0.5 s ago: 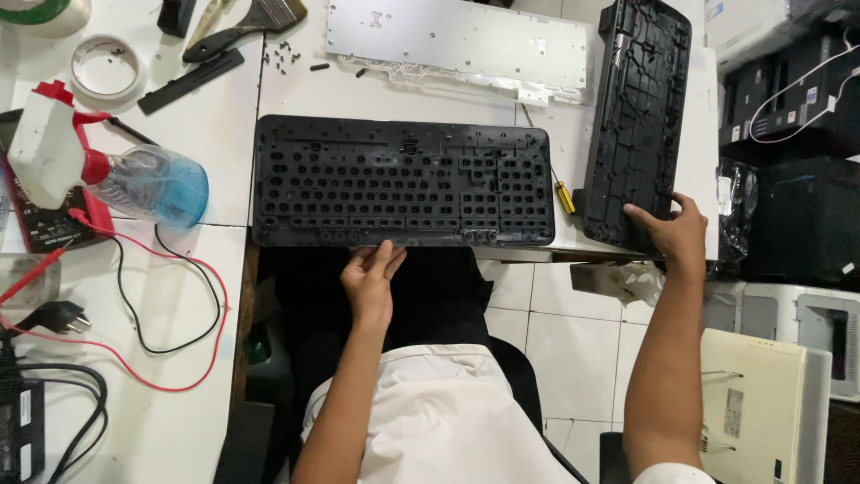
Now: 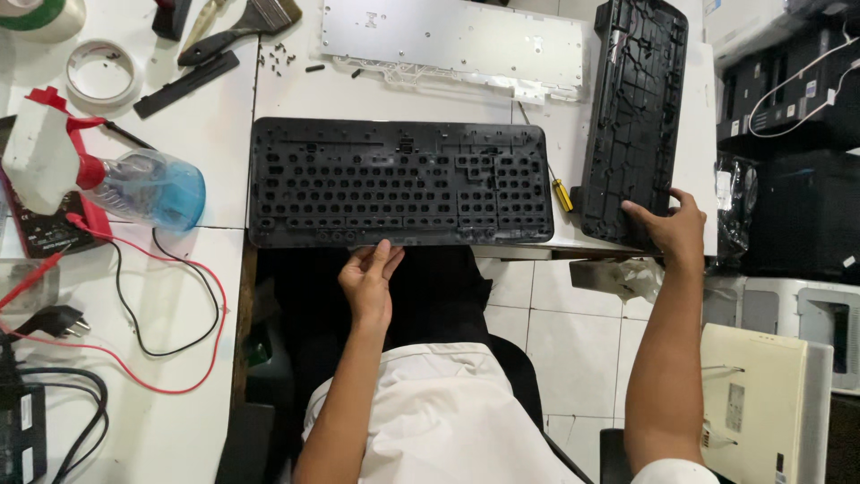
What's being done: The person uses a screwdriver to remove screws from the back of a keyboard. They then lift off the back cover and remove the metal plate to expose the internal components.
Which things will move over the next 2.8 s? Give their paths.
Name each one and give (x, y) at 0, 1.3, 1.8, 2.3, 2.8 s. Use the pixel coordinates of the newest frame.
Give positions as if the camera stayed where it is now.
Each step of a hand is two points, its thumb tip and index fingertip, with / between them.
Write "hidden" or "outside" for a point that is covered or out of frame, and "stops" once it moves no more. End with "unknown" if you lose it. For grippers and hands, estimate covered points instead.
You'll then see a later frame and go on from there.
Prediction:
black keyboard back cover: (634, 121) (618, 90) stops
left hand: (387, 243)/(380, 243) (349, 203)/(334, 164) (323, 180)/(306, 141) stops
right hand: (628, 204)/(677, 190) (464, 154)/(489, 108) (334, 103)/(323, 55) (222, 2)/outside (205, 11)/outside

